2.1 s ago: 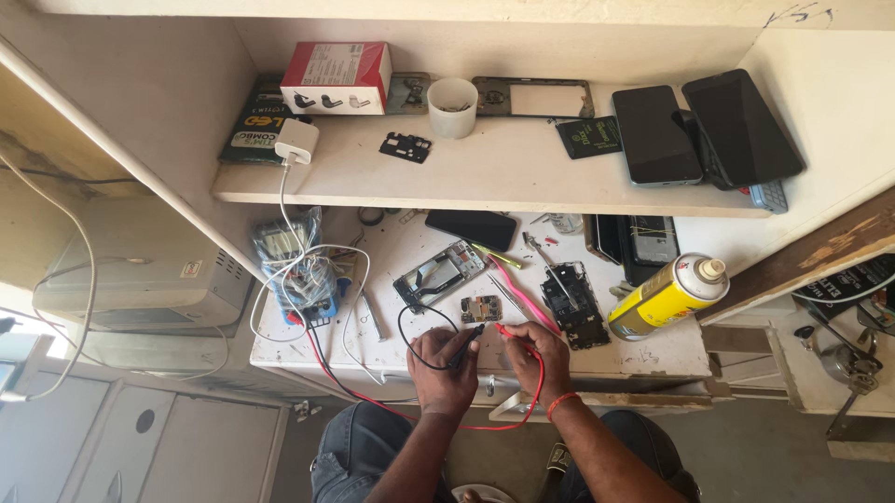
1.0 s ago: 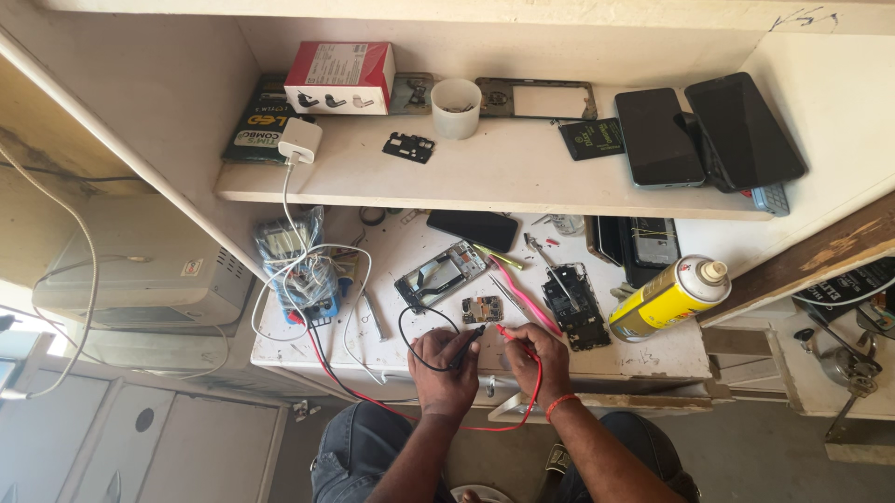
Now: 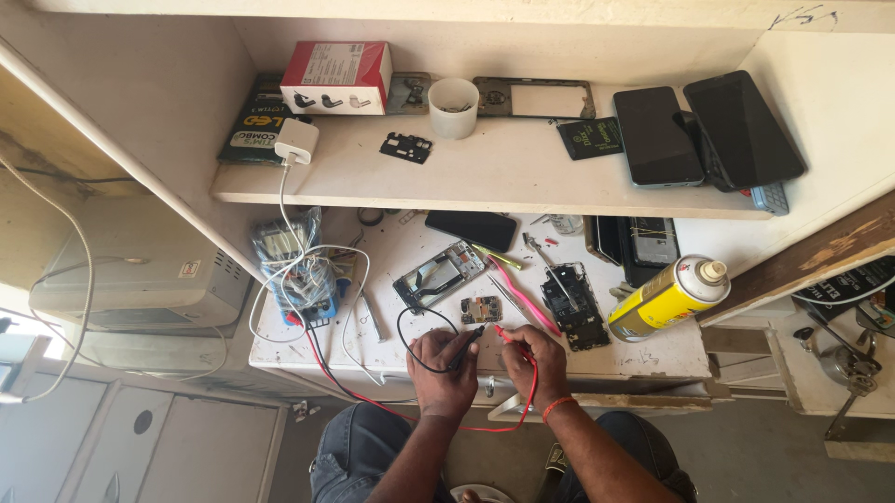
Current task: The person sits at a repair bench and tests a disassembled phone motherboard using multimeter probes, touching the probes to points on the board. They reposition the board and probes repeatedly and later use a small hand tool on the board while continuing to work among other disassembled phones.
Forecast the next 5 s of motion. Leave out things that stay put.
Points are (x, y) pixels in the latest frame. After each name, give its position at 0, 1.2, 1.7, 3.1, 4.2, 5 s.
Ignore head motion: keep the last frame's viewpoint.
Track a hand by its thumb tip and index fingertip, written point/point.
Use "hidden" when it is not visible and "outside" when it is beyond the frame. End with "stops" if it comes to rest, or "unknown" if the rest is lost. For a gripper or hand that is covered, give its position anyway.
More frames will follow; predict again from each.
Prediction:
red multimeter probe: (509, 338) (509, 336) (508, 335) (512, 333) (510, 334) (503, 359)
black multimeter probe: (467, 342) (468, 342) (468, 343) (470, 342) (470, 343) (481, 374)
left hand: (476, 348)/(469, 333) (476, 349)/(471, 334) (476, 349)/(471, 334) (478, 348)/(471, 332) (479, 348)/(472, 332) (505, 372)/(501, 350)
right hand: (507, 340)/(507, 336) (509, 336)/(504, 329) (507, 336)/(504, 329) (508, 332)/(506, 323) (509, 334)/(506, 326) (506, 372)/(502, 341)

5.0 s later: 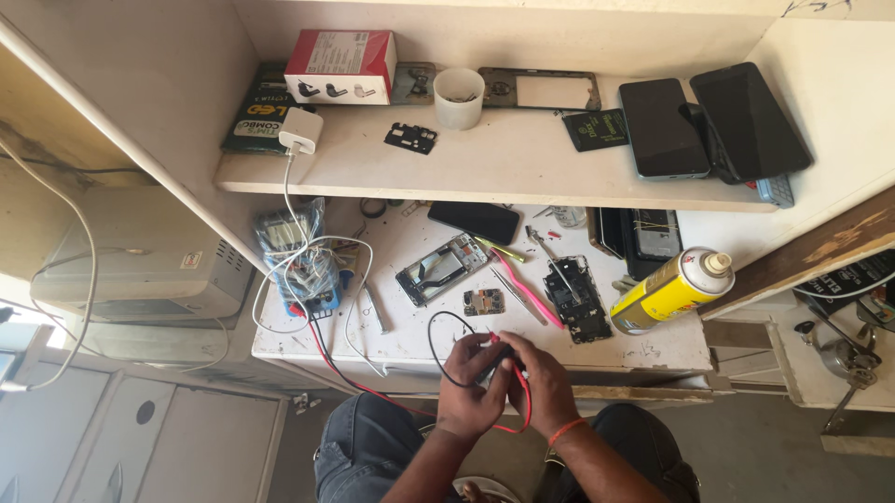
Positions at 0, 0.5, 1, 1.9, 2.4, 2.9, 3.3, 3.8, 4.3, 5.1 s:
red multimeter probe: (505, 352) (484, 363) (457, 336) (464, 331) stops
black multimeter probe: (482, 366) (501, 362) (540, 338) (523, 331) stops
left hand: (507, 364)/(503, 343) (478, 355)/(481, 340) (485, 319)/(478, 316) stops
right hand: (507, 365)/(504, 333) (492, 373)/(507, 343) (554, 314)/(532, 329) (505, 323)/(507, 315) (501, 320)/(502, 313) stops

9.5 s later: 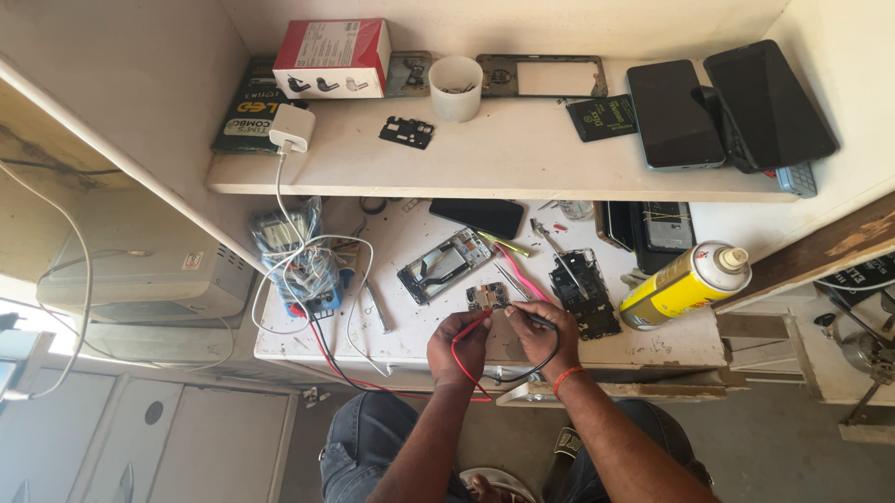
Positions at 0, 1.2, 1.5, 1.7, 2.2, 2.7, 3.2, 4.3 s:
red multimeter probe: (473, 326) (473, 326) (473, 325) (473, 325) (472, 326) (471, 328) (475, 344) (483, 326)
black multimeter probe: (537, 320) (536, 323) (537, 323) (537, 322) (538, 323) (537, 325) (511, 326) (520, 318)
left hand: (489, 319)/(483, 315) (489, 320)/(482, 316) (489, 320)/(482, 315) (489, 320)/(482, 315) (490, 320)/(483, 315) (493, 317)/(487, 314) (491, 345)/(490, 327) (305, 265)/(299, 282)
right hand: (504, 307)/(507, 300) (506, 311)/(509, 303) (507, 311)/(510, 303) (508, 310)/(510, 301) (509, 311)/(510, 302) (514, 309)/(518, 286) (503, 343)/(495, 328) (506, 337)/(508, 329)

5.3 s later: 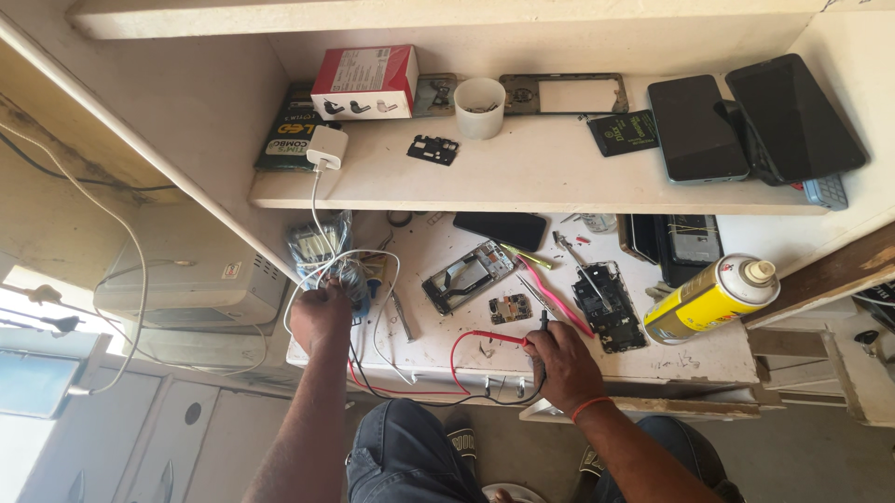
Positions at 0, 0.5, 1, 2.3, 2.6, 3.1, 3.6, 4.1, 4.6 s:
left hand: (334, 278)/(334, 295) (338, 281)/(334, 296) (340, 281)/(336, 292) (491, 333)/(482, 314) (417, 294)/(398, 291) (341, 278)/(335, 274) (361, 281)/(347, 271) (494, 353)/(492, 347) (354, 283)/(341, 274)

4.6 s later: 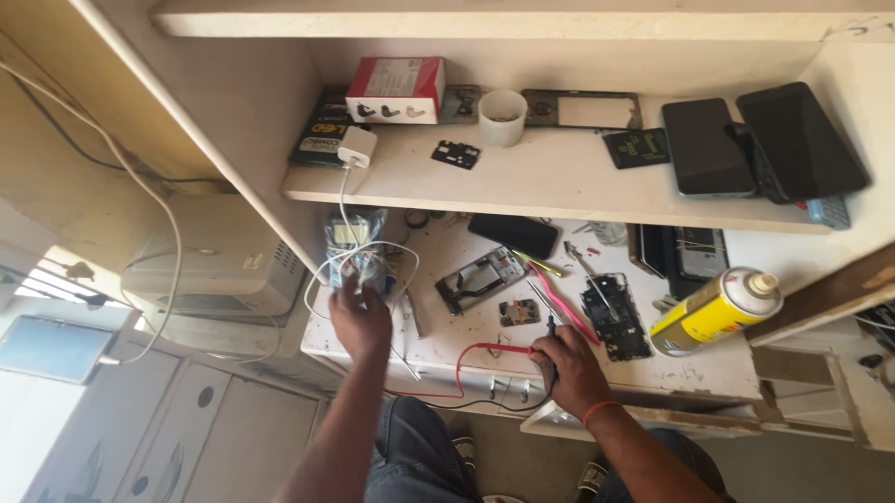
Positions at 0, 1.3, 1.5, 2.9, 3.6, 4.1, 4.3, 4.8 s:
red multimeter probe: (512, 348) (512, 349) (513, 349) (513, 350) (520, 353) (493, 313) (504, 312) (504, 323)
black multimeter probe: (551, 337) (550, 338) (550, 338) (551, 336) (551, 338) (564, 349) (575, 337) (573, 325)
left hand: (368, 280)/(356, 271) (355, 282)/(353, 268) (355, 291)/(350, 269) (363, 269)/(352, 271) (509, 348)/(504, 329) (494, 314)/(495, 330) (502, 309)/(489, 335) (505, 322)/(497, 329)
right hand: (535, 355)/(537, 347) (536, 358)/(538, 349) (536, 358)/(538, 349) (535, 357)/(537, 348) (535, 358)/(537, 350) (541, 336)/(544, 328) (569, 312)/(554, 308) (569, 319)/(564, 309)

